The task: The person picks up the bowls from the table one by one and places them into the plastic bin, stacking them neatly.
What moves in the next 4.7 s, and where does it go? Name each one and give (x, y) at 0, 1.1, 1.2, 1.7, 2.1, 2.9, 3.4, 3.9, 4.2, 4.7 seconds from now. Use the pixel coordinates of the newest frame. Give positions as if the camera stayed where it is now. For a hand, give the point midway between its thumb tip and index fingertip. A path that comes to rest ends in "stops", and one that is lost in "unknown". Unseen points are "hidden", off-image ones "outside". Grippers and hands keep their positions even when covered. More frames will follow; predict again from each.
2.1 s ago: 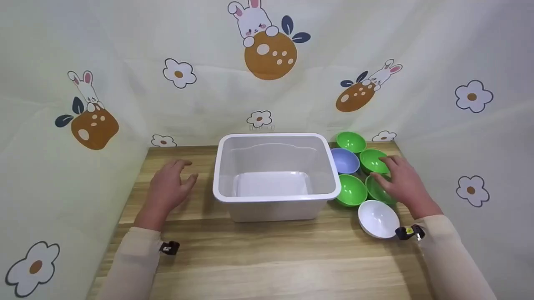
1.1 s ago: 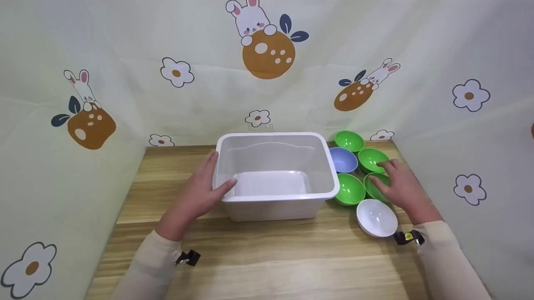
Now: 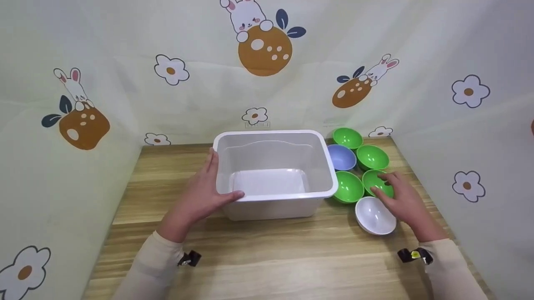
white bowl: (375, 216) (375, 215) (374, 215) (373, 216) (373, 216) (378, 192) (368, 176) (356, 166) (347, 161) (329, 153)
right hand: (371, 186) (374, 216) (372, 217) (370, 218) (370, 217) (374, 195) (365, 179) (351, 169) (343, 165) (324, 158)

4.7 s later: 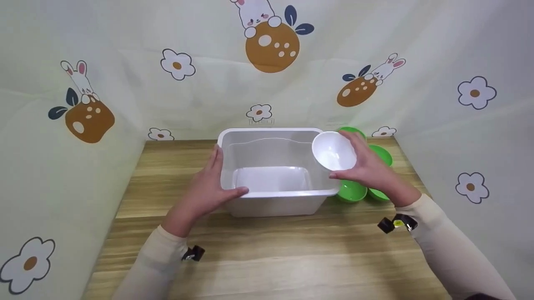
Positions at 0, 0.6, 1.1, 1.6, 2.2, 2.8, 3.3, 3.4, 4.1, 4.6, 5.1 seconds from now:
white bowl: (334, 152) (311, 144) (294, 142) (281, 138) (266, 137) (254, 150) (250, 164) (249, 165) (246, 173) stops
right hand: (329, 157) (307, 148) (290, 146) (277, 142) (262, 142) (251, 155) (247, 169) (246, 170) (244, 174) stops

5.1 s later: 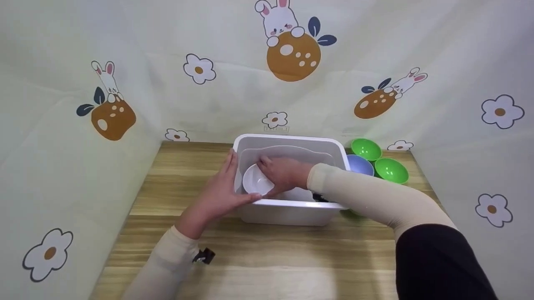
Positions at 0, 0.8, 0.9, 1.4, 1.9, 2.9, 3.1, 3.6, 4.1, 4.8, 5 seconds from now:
right hand: (256, 182) (258, 180) (260, 177) (292, 150) (350, 163) (397, 187) (399, 188) (404, 192) (399, 200) stops

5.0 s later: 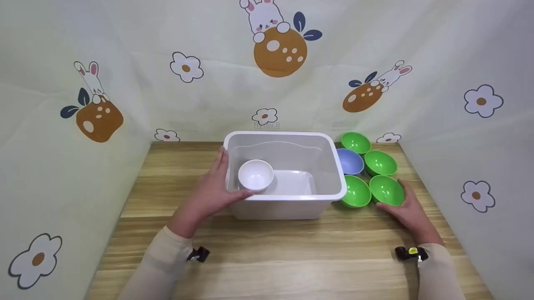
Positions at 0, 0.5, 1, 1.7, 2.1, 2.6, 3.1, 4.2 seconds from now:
green bowl: (387, 191) (389, 188) (387, 184) (381, 171) (377, 164) (369, 157) (356, 152) (326, 147)
right hand: (387, 193) (387, 190) (385, 186) (380, 174) (375, 167) (365, 160) (353, 155) (324, 150)

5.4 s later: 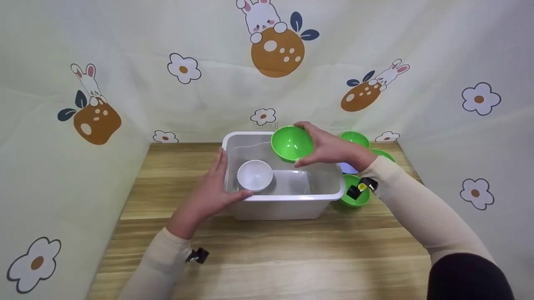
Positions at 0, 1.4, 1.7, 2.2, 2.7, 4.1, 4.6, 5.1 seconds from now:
green bowl: (292, 143) (262, 148) (258, 153) (254, 164) (251, 169) (251, 175) stops
right hand: (290, 147) (259, 151) (255, 155) (252, 166) (249, 170) (248, 179) (251, 169) (275, 140)

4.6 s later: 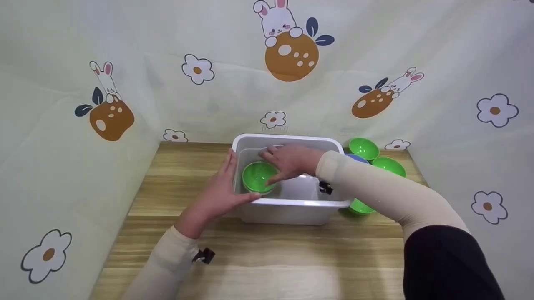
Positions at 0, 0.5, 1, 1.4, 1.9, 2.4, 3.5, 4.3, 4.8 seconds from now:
green bowl: (361, 205) (361, 205) (361, 205) (361, 205) (361, 205) (361, 205) (363, 199) (365, 200) (370, 197)
right hand: (260, 172) (286, 144) (338, 154) (358, 170) (363, 183) (363, 190) (354, 198) (355, 200) (362, 199)

